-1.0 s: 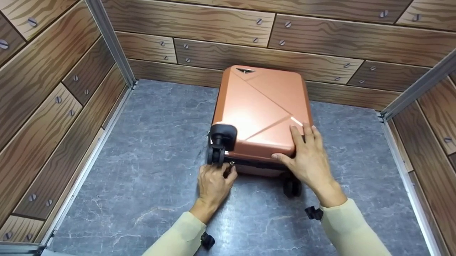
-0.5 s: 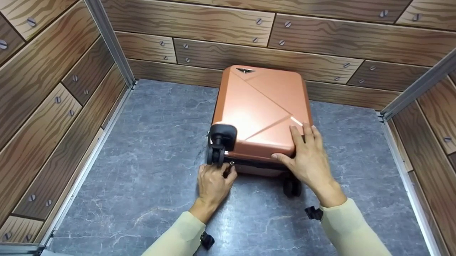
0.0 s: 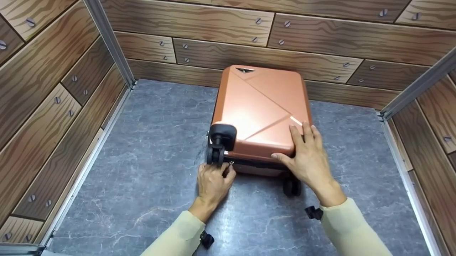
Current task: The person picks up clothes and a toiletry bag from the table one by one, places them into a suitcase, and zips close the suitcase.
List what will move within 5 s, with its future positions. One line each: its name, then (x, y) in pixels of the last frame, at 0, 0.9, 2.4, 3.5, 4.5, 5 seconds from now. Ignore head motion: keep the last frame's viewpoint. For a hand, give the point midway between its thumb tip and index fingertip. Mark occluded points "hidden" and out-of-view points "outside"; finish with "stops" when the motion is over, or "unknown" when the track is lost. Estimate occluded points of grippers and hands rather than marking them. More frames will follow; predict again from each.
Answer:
left hand: (236, 171) (236, 170) (234, 171) (233, 167) (219, 159) (217, 158)

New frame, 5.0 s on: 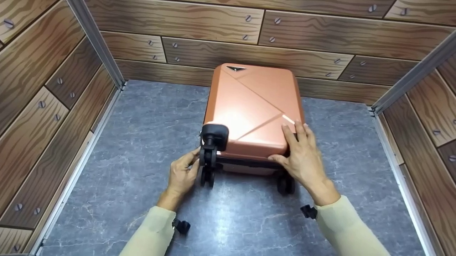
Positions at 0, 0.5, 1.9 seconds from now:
left hand: (210, 158) (207, 162) (201, 142)

